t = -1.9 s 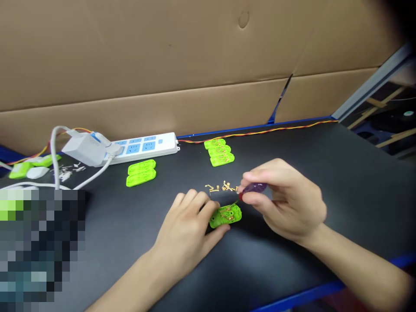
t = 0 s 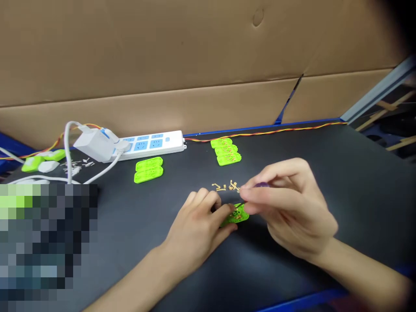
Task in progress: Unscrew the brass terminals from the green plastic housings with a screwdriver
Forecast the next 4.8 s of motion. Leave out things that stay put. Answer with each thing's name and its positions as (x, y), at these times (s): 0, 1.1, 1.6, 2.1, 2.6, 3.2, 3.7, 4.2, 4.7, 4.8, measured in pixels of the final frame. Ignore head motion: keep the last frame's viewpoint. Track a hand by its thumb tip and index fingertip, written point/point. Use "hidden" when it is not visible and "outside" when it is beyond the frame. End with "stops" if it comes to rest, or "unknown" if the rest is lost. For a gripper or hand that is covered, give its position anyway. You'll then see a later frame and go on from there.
right hand: (248, 200)/(245, 194) (275, 194)/(266, 185) (259, 198)/(253, 191) (255, 200)/(254, 190) (255, 199)/(258, 178) (267, 196)/(260, 185) (254, 198)/(257, 190) (256, 199)/(254, 188) (267, 191)/(258, 178) (264, 195)/(257, 186)

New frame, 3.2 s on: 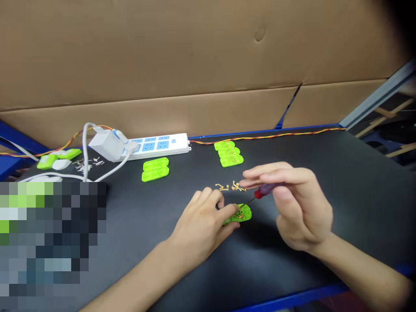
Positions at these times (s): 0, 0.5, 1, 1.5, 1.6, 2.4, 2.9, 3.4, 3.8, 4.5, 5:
screwdriver with red and purple handle: (259, 194) (257, 193) (257, 197) (261, 193) (260, 194) (261, 189) (256, 183) (252, 180) (261, 178) (261, 191) (256, 191)
green plastic housing: (237, 213) (237, 213) (237, 213) (237, 213) (237, 212) (237, 213) (235, 213) (234, 214) (234, 214) (229, 204) (229, 206)
left hand: (237, 223)/(237, 213) (237, 223)/(236, 214) (237, 221)/(236, 213) (237, 222)/(237, 212) (237, 222)/(237, 212) (236, 223)/(235, 210) (238, 221)/(226, 202) (225, 193)/(225, 191) (227, 199)/(224, 195) (228, 212)/(224, 202) (229, 215)/(226, 204)
right hand: (268, 193)/(262, 181) (257, 195)/(260, 186) (259, 195)/(257, 183) (268, 189)/(260, 175) (266, 192)/(259, 182) (261, 188)/(268, 166) (259, 184)/(265, 171) (255, 184)/(264, 172) (263, 178)/(273, 165) (259, 192)/(267, 181) (253, 192)/(257, 182)

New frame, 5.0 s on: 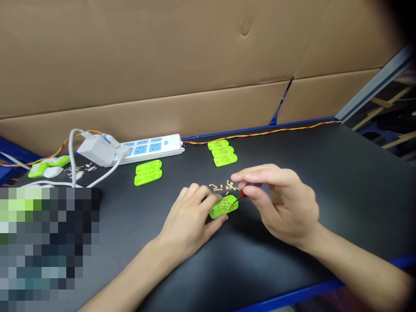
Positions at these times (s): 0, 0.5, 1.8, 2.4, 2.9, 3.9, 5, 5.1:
screwdriver with red and purple handle: (244, 192) (240, 199) (241, 204) (242, 200) (243, 200) (244, 201) stops
right hand: (242, 193)/(244, 183) (239, 206)/(234, 195) (241, 211)/(234, 198) (242, 202)/(235, 191) (252, 201)/(237, 188) (255, 201)/(240, 192) (247, 207)/(239, 199) (246, 205)/(237, 199)

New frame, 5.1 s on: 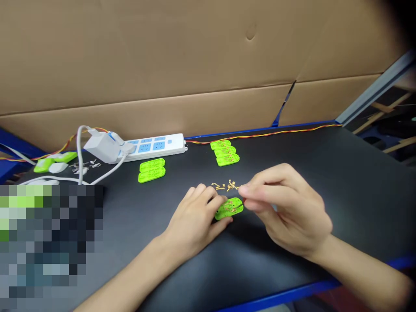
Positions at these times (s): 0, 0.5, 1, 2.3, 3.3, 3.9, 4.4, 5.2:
screwdriver with red and purple handle: (248, 200) (247, 199) (248, 195) (257, 193) (250, 201) (244, 202) (249, 198) (241, 202)
right hand: (250, 202)/(242, 195) (254, 199)/(244, 194) (255, 195)/(253, 178) (268, 192)/(265, 179) (258, 202)/(252, 196) (253, 203)/(245, 193) (251, 197)/(251, 183) (241, 201)/(236, 191)

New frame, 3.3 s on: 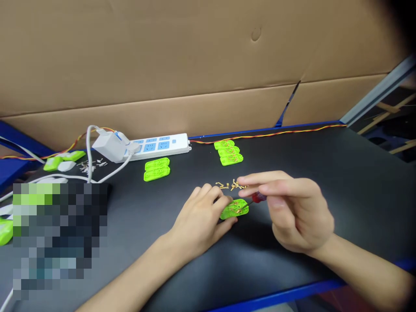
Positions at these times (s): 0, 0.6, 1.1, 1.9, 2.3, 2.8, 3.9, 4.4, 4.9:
screwdriver with red and purple handle: (256, 198) (250, 200) (254, 196) (247, 200) (258, 180) (251, 175) (258, 156) (255, 152) (248, 156)
green plastic housing: (234, 209) (234, 209) (234, 209) (234, 209) (234, 213) (235, 213) (220, 182) (217, 171) (218, 169)
left hand: (233, 218)/(230, 206) (234, 217)/(230, 206) (233, 218)/(230, 205) (233, 217)/(229, 206) (237, 227)/(231, 205) (231, 210)/(229, 187) (221, 188)/(216, 176) (216, 177)/(212, 164) (217, 175)/(213, 161)
right hand: (264, 200)/(258, 193) (258, 201)/(251, 191) (256, 195)/(257, 181) (246, 199)/(242, 189) (263, 182)/(271, 168) (257, 179)/(264, 167) (269, 142)/(269, 139) (268, 141)/(269, 140) (262, 145)/(261, 147)

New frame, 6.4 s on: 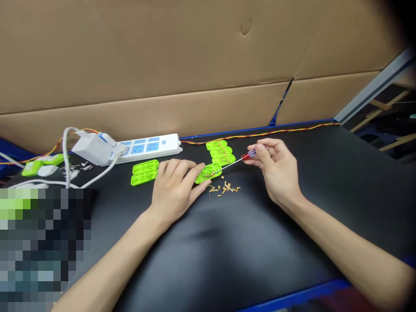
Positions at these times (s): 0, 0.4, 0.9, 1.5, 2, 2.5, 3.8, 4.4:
screwdriver with red and purple handle: (244, 159) (241, 161) (242, 161) (246, 162) (249, 167) (249, 167) (218, 175) (255, 164)
green plastic housing: (209, 173) (209, 172) (210, 174) (205, 171) (162, 181) (148, 185) (141, 186) (141, 186)
green plastic housing: (225, 160) (225, 160) (225, 160) (225, 160) (225, 160) (225, 160) (197, 176) (210, 208)
left hand: (206, 180)/(204, 166) (208, 180)/(204, 166) (207, 180)/(204, 165) (203, 177)/(205, 166) (165, 184)/(160, 176) (148, 189)/(143, 182) (192, 189)/(196, 178) (208, 214)/(208, 207)
right hand: (259, 145)/(259, 144) (254, 147)/(253, 150) (252, 148)/(251, 151) (260, 151)/(263, 144) (258, 163)/(264, 150) (258, 161)/(262, 150) (229, 177)/(229, 173) (275, 153)/(281, 144)

